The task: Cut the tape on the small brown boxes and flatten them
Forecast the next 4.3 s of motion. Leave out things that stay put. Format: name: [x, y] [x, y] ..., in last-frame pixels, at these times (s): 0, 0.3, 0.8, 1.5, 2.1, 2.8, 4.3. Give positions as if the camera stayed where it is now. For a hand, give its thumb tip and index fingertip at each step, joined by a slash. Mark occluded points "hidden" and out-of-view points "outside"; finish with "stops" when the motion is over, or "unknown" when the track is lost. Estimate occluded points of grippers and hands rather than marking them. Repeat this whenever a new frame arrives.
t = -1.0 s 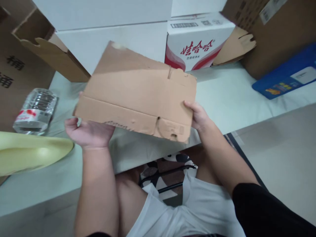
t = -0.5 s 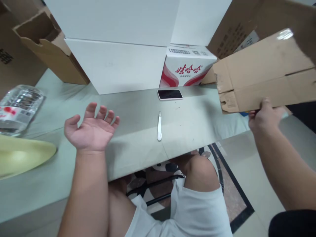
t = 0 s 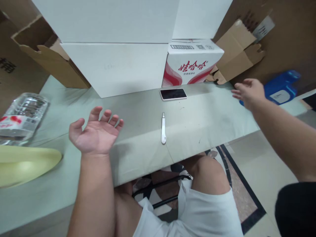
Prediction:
flattened brown cardboard box: [236, 53] [236, 53] [236, 53] [226, 62] [219, 69] [218, 72] [218, 72]
small brown taped box: [49, 54] [49, 54] [49, 54] [49, 54] [49, 54] [49, 54] [27, 69]
left hand: [80, 117]/[95, 108] [81, 123]/[96, 116] [122, 129]/[127, 129] [110, 130]/[119, 129] [123, 130]/[129, 128] [127, 129]/[131, 129] [57, 132]/[71, 131]
right hand: [234, 86]/[243, 80] [230, 98]/[233, 96] [223, 79]/[224, 81] [215, 75]/[218, 71] [206, 90]/[207, 81] [201, 91]/[202, 88] [55, 77]/[45, 74]

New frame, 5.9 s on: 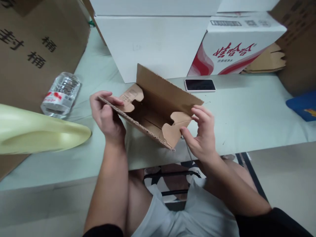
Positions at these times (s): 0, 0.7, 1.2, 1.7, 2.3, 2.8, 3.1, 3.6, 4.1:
small brown taped box: [151, 111] [150, 114] [171, 98] [171, 120] [168, 121] [168, 114] stops
white utility knife: [183, 119] [183, 119] hidden hidden hidden [190, 116] [230, 120] [215, 140] [212, 157]
left hand: [109, 104]/[109, 97] [119, 104]/[127, 98] [131, 102]/[147, 118] [146, 109]/[144, 109] [156, 116]/[158, 109] [155, 112]/[155, 103] [164, 115]/[161, 103] [173, 128]/[164, 100] [171, 126]/[164, 100]
right hand: [182, 127]/[191, 109] [185, 126]/[185, 110] [193, 145]/[202, 112] [184, 138]/[176, 123] [185, 133]/[177, 125] [187, 126]/[186, 126] [222, 120]/[215, 110] [194, 140]/[195, 131] [186, 139]/[186, 139]

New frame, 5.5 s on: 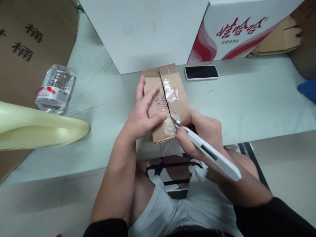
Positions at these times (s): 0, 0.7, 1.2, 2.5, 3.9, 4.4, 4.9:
small brown taped box: [166, 103] [166, 103] [166, 103] [167, 103] [165, 104] [162, 100] [161, 98]
white utility knife: [207, 150] [216, 157] [220, 157] [233, 160] [199, 132] [195, 127] [202, 128]
left hand: [166, 122]/[160, 88] [166, 122]/[159, 88] [166, 122]/[160, 88] [166, 121]/[159, 88] [161, 120]/[155, 87] [157, 115]/[151, 85] [155, 111]/[156, 92]
right hand: [181, 128]/[185, 133] [186, 132]/[192, 137] [186, 133]/[192, 140] [192, 137]/[198, 144] [171, 147]/[181, 122] [177, 130]/[183, 122] [189, 123]/[198, 122]

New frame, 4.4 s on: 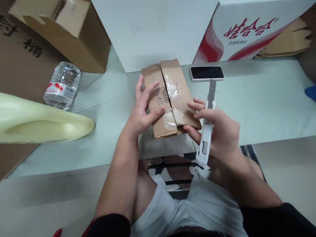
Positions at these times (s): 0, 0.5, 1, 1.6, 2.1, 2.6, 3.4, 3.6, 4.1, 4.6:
small brown taped box: [169, 99] [169, 96] [171, 95] [170, 93] [169, 93] [170, 93] [158, 90] [163, 90] [180, 95] [177, 90]
white utility knife: [207, 125] [215, 126] [217, 125] [211, 125] [208, 130] [207, 132] [198, 119] [194, 129] stops
left hand: [163, 114]/[158, 84] [163, 109]/[163, 91] [177, 120]/[177, 114] [184, 119]/[182, 112] [179, 110]/[177, 105] [178, 108]/[173, 115] [124, 85]/[126, 91] [127, 86]/[132, 95] [142, 91]/[143, 96] [122, 94]/[148, 91]
right hand: [184, 128]/[191, 121] [197, 122]/[208, 121] [201, 117]/[215, 115] [191, 125]/[203, 124] [189, 129]/[196, 128] [185, 131]/[190, 133] [199, 119]/[193, 112] [198, 115]/[187, 108] [204, 114]/[202, 95] [199, 111]/[210, 96]

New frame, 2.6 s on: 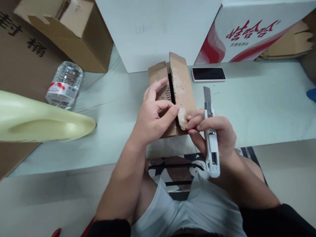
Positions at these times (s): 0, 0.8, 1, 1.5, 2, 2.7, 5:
small brown taped box: [173, 94] [160, 91] [164, 91] [181, 96] [179, 91] [173, 93] [168, 117]
white utility knife: [211, 134] [199, 120] [196, 130] stops
left hand: [180, 109]/[175, 116] [126, 85]/[129, 91] [129, 86]/[134, 95] [144, 92]/[145, 97] [125, 94]/[150, 92] [123, 91]/[142, 104] unknown
right hand: [187, 132]/[192, 134] [200, 120]/[194, 113] [199, 116]/[188, 109] [206, 115]/[204, 96] [201, 112]/[212, 97] [201, 110]/[214, 103] [238, 104]/[208, 115]

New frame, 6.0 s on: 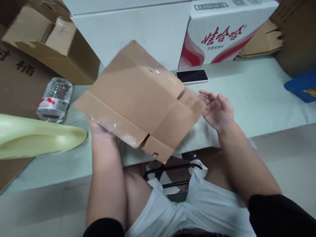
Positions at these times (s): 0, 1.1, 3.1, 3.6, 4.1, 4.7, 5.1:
small brown taped box: [141, 102] [214, 26] [272, 19] [270, 32] [260, 39] [247, 48] [247, 48]
small brown box with open flaps: [55, 46] [55, 46] [55, 46] [55, 46] [55, 46] [55, 46] [39, 58]
left hand: [86, 94]/[106, 89] [101, 98]/[112, 90] unknown
right hand: [215, 93]/[199, 94] [244, 82]/[236, 89] [259, 42]/[260, 38] [256, 43]/[252, 44] [234, 67]/[239, 61] [169, 85]/[163, 90] [56, 69]/[55, 67]

